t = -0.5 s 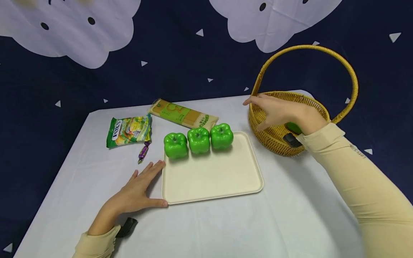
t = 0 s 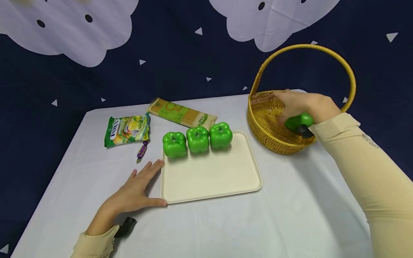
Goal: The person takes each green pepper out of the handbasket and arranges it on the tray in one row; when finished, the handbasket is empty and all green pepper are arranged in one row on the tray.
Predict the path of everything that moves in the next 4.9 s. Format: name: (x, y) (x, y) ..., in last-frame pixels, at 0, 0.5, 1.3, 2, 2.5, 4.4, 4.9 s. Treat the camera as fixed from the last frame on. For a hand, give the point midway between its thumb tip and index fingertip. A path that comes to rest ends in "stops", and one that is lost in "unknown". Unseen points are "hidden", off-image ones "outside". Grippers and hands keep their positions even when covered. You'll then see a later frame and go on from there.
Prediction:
green bell pepper: (299, 123) (299, 122) (298, 122) (294, 122) (287, 121) (280, 107) (272, 105)
right hand: (274, 110) (291, 112) (302, 119) (299, 119) (292, 117) (283, 107) (273, 106)

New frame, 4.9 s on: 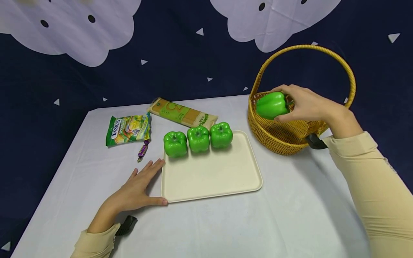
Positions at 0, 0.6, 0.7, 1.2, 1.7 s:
green bell pepper: (272, 105) (259, 115) (257, 117) (248, 127) hidden
right hand: (274, 106) (260, 116) (257, 118) (246, 129) unknown

